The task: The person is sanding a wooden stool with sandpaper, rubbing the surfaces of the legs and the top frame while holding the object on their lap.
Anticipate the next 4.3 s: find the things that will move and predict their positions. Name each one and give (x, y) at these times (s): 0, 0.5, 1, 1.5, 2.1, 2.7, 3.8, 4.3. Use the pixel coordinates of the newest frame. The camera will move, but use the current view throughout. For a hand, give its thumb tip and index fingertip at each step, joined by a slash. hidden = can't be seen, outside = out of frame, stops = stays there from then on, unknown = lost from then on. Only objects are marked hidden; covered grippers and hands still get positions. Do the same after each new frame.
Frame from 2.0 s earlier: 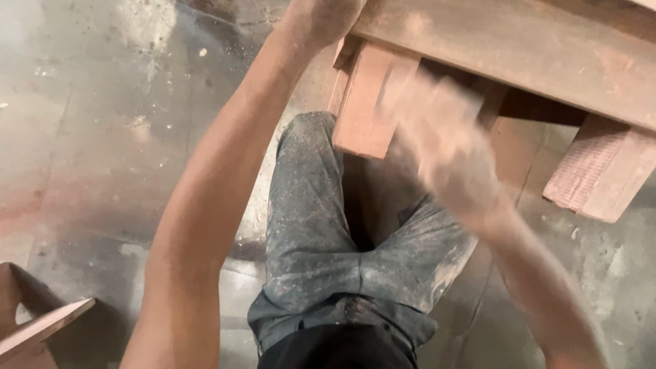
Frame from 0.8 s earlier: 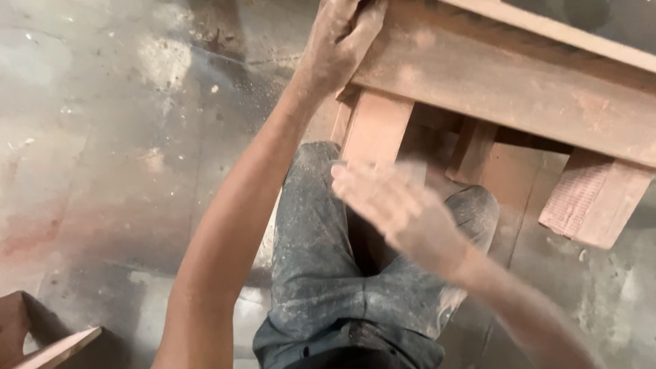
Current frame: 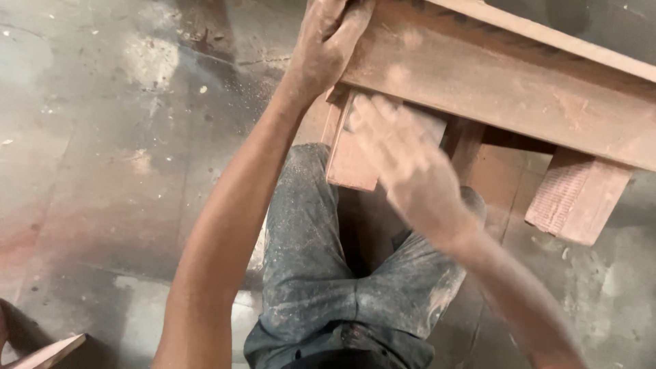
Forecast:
wooden stool: (497, 87) (498, 90) (496, 90) (498, 92) (508, 86) (503, 81) (504, 74) (500, 71)
folded grey sandpaper: (408, 123) (390, 184) (411, 153) (417, 127) (381, 161) (409, 109) (405, 145) (417, 115)
left hand: (365, 6)/outside (361, 13)/outside (365, 18)/outside (362, 12)/(373, 6) (361, 4)/outside outside outside outside
right hand: (377, 172)/(346, 147) (377, 197)/(353, 177) (383, 191)/(361, 163) (383, 183)/(365, 160) (362, 200)/(331, 176) (343, 218)/(348, 151) (340, 220)/(348, 157) (341, 210)/(353, 146)

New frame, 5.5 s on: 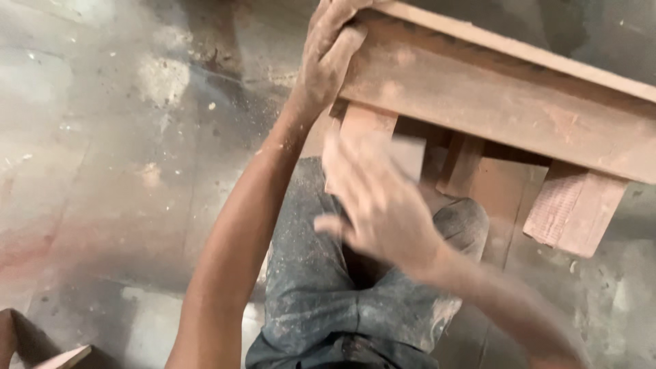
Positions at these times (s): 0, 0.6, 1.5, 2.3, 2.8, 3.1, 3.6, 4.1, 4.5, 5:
wooden stool: (497, 103) (495, 102) (491, 111) (497, 117) (495, 113) (493, 111) (495, 107) (496, 103) (493, 108) (490, 107)
folded grey sandpaper: (395, 156) (397, 181) (393, 189) (384, 183) (400, 164) (398, 141) (420, 152) (404, 133) (399, 169) (392, 184)
left hand: (353, 31)/(369, 8) (351, 27)/(365, 18) (355, 42)/(369, 27) (354, 36)/(367, 21) unknown
right hand: (314, 230)/(332, 156) (362, 225)/(369, 164) (345, 231)/(359, 170) (330, 234)/(339, 172) (334, 214)/(346, 165) (350, 188)/(355, 139) (353, 192)/(368, 137) (338, 194)/(357, 137) (326, 207)/(347, 152) (323, 223)/(350, 159)

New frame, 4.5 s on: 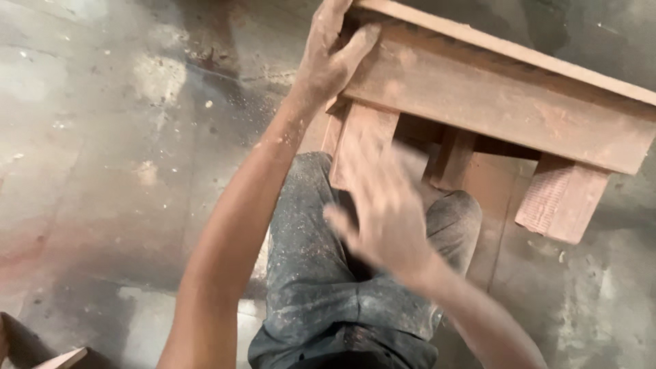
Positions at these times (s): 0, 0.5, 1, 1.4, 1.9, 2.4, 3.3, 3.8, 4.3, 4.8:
folded grey sandpaper: (400, 161) (393, 175) (407, 134) (401, 154) (397, 189) (418, 139) (404, 188) (408, 158) (409, 182) (402, 153)
left hand: (374, 27)/outside (366, 30)/(368, 4) (369, 25)/(369, 3) (356, 25)/(360, 4) (355, 18)/(359, 20) (359, 18)/(362, 20) (348, 32)/(354, 1) (348, 28)/(351, 23) (350, 19)/(355, 21) (351, 22)/(359, 7)
right hand: (329, 199)/(348, 145) (326, 214)/(352, 151) (326, 199)/(356, 139) (325, 203)/(350, 139) (338, 217)/(354, 161) (346, 195)/(370, 151) (339, 217)/(357, 169) (339, 200)/(360, 154) (341, 208)/(357, 164) (323, 208)/(347, 154)

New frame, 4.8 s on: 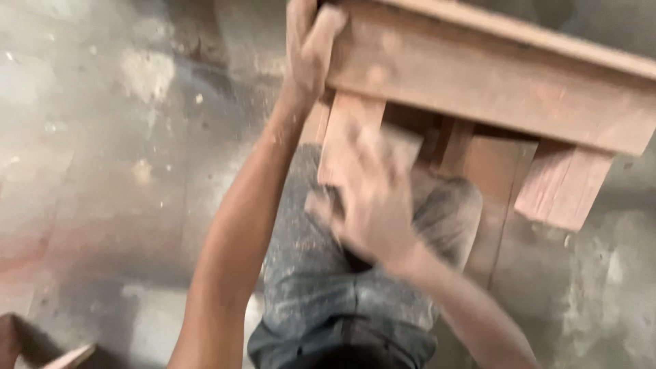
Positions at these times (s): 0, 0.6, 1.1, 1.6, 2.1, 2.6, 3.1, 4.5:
wooden stool: (482, 84) (477, 86) (481, 83) (482, 87) (483, 90) (484, 82) (482, 82) (458, 85)
folded grey sandpaper: (392, 146) (396, 126) (390, 186) (396, 137) (378, 180) (372, 161) (380, 190) (651, 221)
right hand: (313, 204)/(336, 148) (336, 186)/(348, 141) (335, 212)/(352, 160) (313, 195)/(341, 142) (315, 229)/(329, 165) (313, 218)/(318, 156) (354, 212)/(337, 190) (624, 234)/outside

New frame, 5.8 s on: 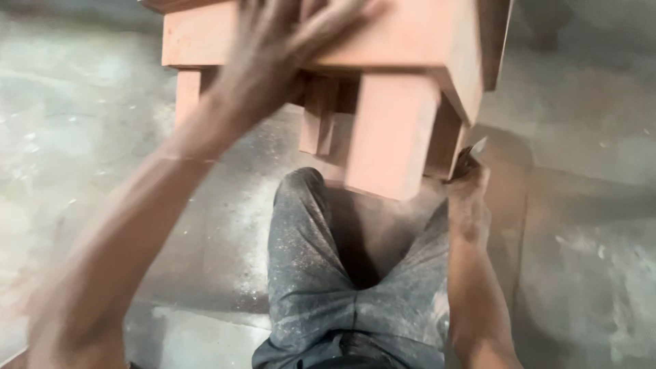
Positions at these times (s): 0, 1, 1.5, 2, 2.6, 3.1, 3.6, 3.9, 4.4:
wooden stool: (343, 51) (349, 40) (363, 50) (320, 65) (352, 65) (381, 67) (365, 58) (372, 71) (374, 70)
folded grey sandpaper: (472, 156) (454, 168) (573, 146) outside hidden hidden hidden (199, 33) hidden
left hand: (326, 58)/(362, 10) (382, 34)/(434, 2) (333, 62)/(366, 14) (267, 107)/(172, 52) (280, 120)/(223, 63) (301, 116)/(240, 69) (294, 122)/(230, 76) (291, 122)/(246, 72) (280, 123)/(218, 75)
right hand: (466, 150)/(460, 143) (455, 170)/(454, 165) (557, 159)/(614, 134) (483, 7)/outside (271, 53)/(246, 15) (268, 59)/(260, 15) (360, 46)/outside (207, 73)/(196, 25) (256, 82)/(250, 29)

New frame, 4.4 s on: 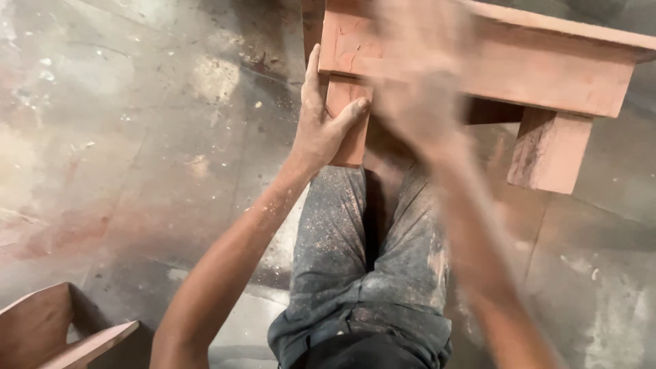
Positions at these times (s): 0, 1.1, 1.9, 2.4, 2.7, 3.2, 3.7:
wooden stool: (472, 70) (456, 65) (456, 58) (453, 66) (454, 63) stops
left hand: (358, 105)/(311, 45) (357, 108)/(308, 53) (350, 106)/(301, 54) (338, 105)/(291, 40) (337, 22)/outside outside outside
right hand: (367, 57)/(381, 3) (531, 43)/outside (582, 42)/outside (501, 35)/(492, 21) (446, 45)/(444, 21) (520, 42)/(561, 7) (628, 47)/(631, 27)

